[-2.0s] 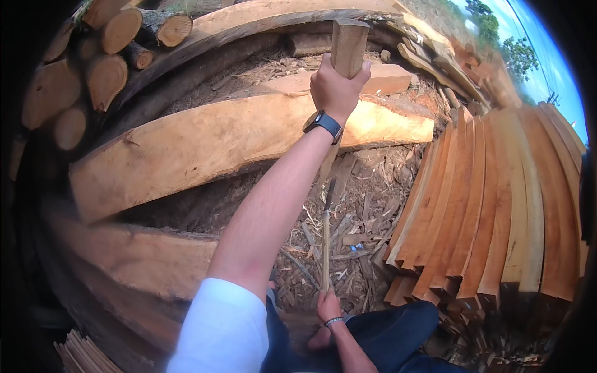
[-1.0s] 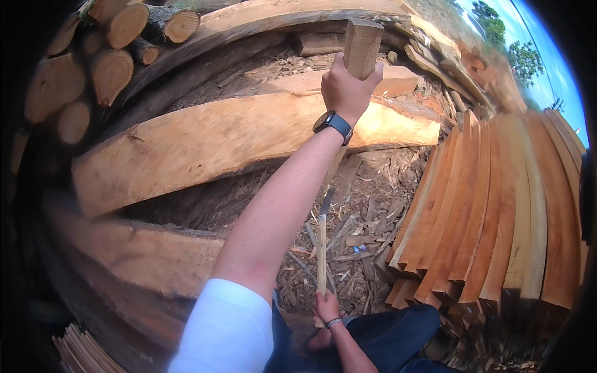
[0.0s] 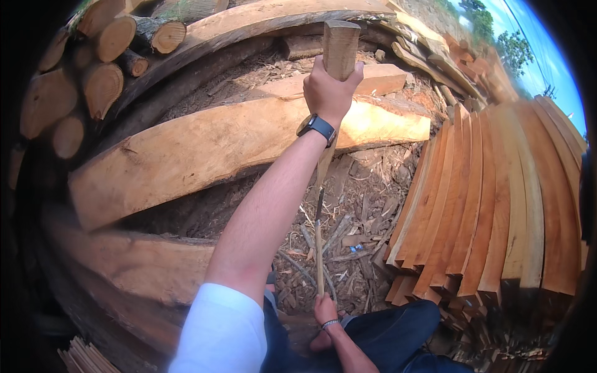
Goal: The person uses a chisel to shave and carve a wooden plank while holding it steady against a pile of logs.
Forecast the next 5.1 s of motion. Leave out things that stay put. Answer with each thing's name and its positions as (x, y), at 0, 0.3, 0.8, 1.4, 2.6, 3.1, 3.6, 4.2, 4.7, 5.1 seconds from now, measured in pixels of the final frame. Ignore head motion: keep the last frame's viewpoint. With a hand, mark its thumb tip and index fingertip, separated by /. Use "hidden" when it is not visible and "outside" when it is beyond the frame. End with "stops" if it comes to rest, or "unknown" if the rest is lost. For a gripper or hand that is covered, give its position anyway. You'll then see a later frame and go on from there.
tapered wooden plank: (340, 63) (335, 65) (332, 64) (329, 66) (337, 65) (332, 65) (334, 64) (326, 63) (333, 64) (333, 64)
long wooden-handled chisel: (319, 247) (351, 233) (317, 251) (317, 248) (327, 245) (343, 230) (325, 249) (329, 228) (320, 247) (321, 247)
left hand: (363, 67)/(338, 66) (358, 66)/(334, 65) (357, 65)/(332, 64) (355, 67)/(331, 67) (360, 66)/(336, 67) (355, 66)/(331, 67) (357, 66)/(333, 68) (350, 64)/(325, 65) (358, 66)/(334, 67) (360, 64)/(334, 64)
right hand: (318, 295)/(321, 298) (334, 284)/(329, 288) (316, 291)/(312, 299) (318, 292)/(318, 300) (320, 293)/(318, 300) (325, 286)/(328, 291) (316, 294)/(316, 301) (319, 288)/(323, 293) (317, 295)/(321, 298) (318, 293)/(323, 293)

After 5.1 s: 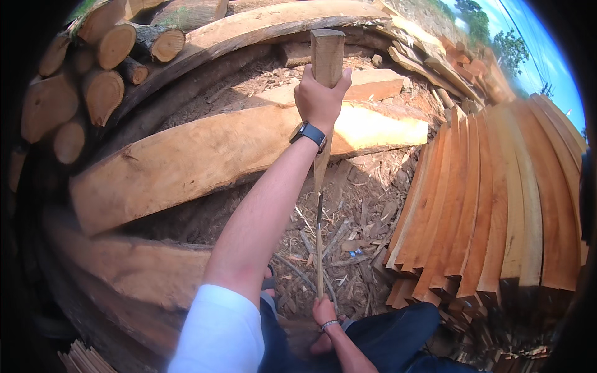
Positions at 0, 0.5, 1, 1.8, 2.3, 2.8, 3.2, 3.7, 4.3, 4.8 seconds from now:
long wooden-handled chisel: (319, 252) (324, 238) (320, 248) (315, 258) (320, 250) (337, 230) (334, 229) (330, 260) (329, 232) (326, 231)
left hand: (352, 70)/(327, 71) (353, 73)/(331, 75) (350, 72)/(326, 73) (339, 68)/(318, 72) (343, 71)/(322, 74) (348, 73)/(325, 75) (350, 74)/(328, 75) (357, 74)/(334, 75) stops

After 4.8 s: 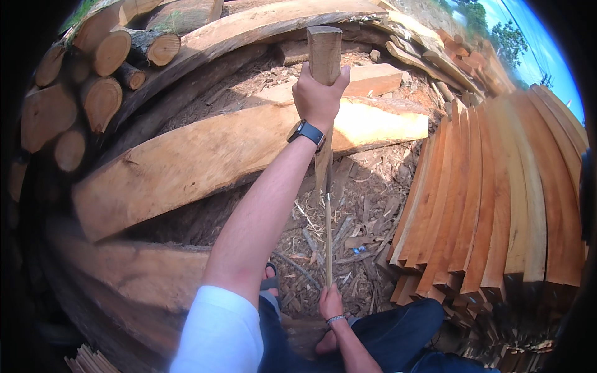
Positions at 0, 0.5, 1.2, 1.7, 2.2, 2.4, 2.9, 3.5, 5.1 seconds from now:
tapered wooden plank: (325, 69) (326, 68) (323, 68) (329, 70) (326, 69) (328, 69) (325, 68) (321, 67) (294, 122)
long wooden-handled chisel: (328, 228) (322, 241) (321, 243) (320, 251) (321, 241) (320, 243) (356, 226) (345, 216) (299, 245)
left hand: (349, 69)/(326, 70) (351, 68)/(328, 69) (347, 69)/(323, 69) (353, 71)/(330, 71) (351, 70)/(328, 71) (353, 70)/(330, 69) (350, 69)/(327, 70) (346, 68)/(323, 69) (289, 64)/(288, 63)
right hand: (323, 289)/(327, 291) (320, 289)/(321, 292) (321, 291)/(324, 295) (320, 294)/(324, 300) (320, 291)/(322, 297) (320, 289)/(316, 296) (335, 281)/(329, 287) (330, 281)/(331, 284) (284, 280)/(290, 270)

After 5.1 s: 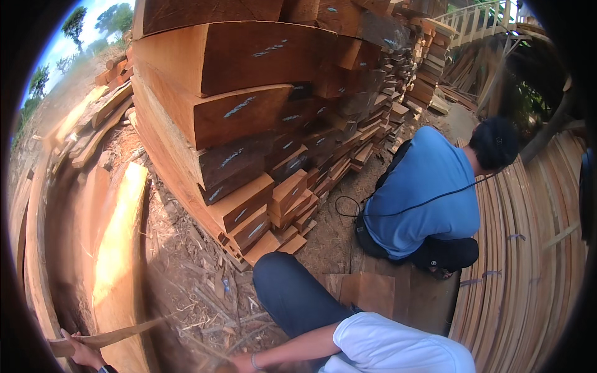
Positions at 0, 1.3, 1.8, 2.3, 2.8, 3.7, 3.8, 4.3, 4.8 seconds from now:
tapered wooden plank: (104, 339) (64, 324) stops
long wooden-handled chisel: (207, 352) (191, 302) (190, 307) (204, 327) (212, 329) (222, 327) (209, 323) (195, 314) (212, 327)
left hand: (66, 333)/(66, 331) (62, 314)/(65, 319) stops
right hand: (238, 371)/(232, 361) (230, 331)/(235, 333) (240, 335)/(244, 330) (247, 338)/(249, 331) (252, 337)/(253, 330) (256, 332)/(259, 326) (249, 334)/(253, 327) (245, 335)/(249, 329) (250, 336)/(255, 330)

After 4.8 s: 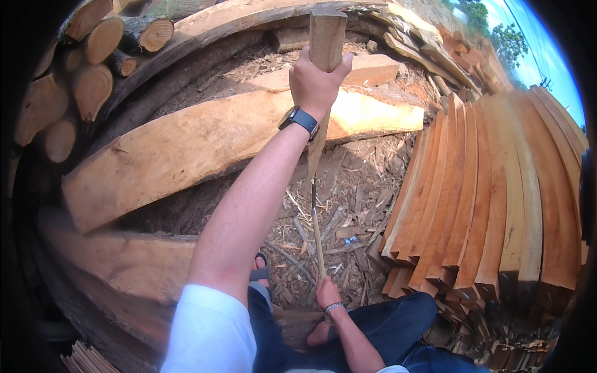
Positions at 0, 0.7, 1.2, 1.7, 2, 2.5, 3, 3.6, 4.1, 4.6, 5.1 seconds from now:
long wooden-handled chisel: (317, 237) (321, 231) (317, 240) (324, 223) (316, 234) (327, 225) (317, 244) (325, 222) (321, 234) (330, 217) (332, 218)

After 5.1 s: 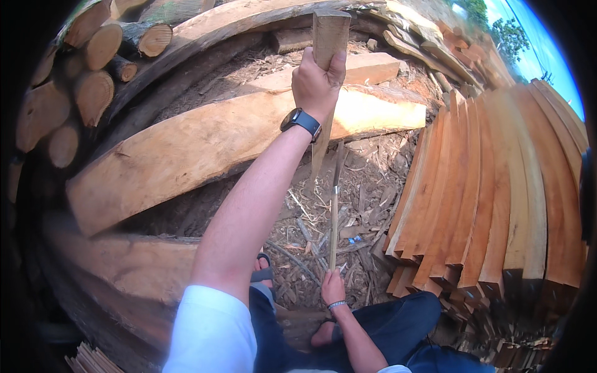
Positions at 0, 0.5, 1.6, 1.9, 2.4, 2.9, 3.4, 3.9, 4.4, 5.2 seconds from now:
long wooden-handled chisel: (335, 218) (328, 223) (328, 220) (320, 238) (317, 238) (326, 240) (314, 251) (319, 239) stops
right hand: (326, 273)/(328, 276) (327, 272)/(329, 277) (324, 271)/(327, 274) (324, 277)/(328, 280) (320, 276)/(324, 282) (329, 264)/(324, 273) (318, 282)/(322, 286) (319, 277)/(324, 278) stops

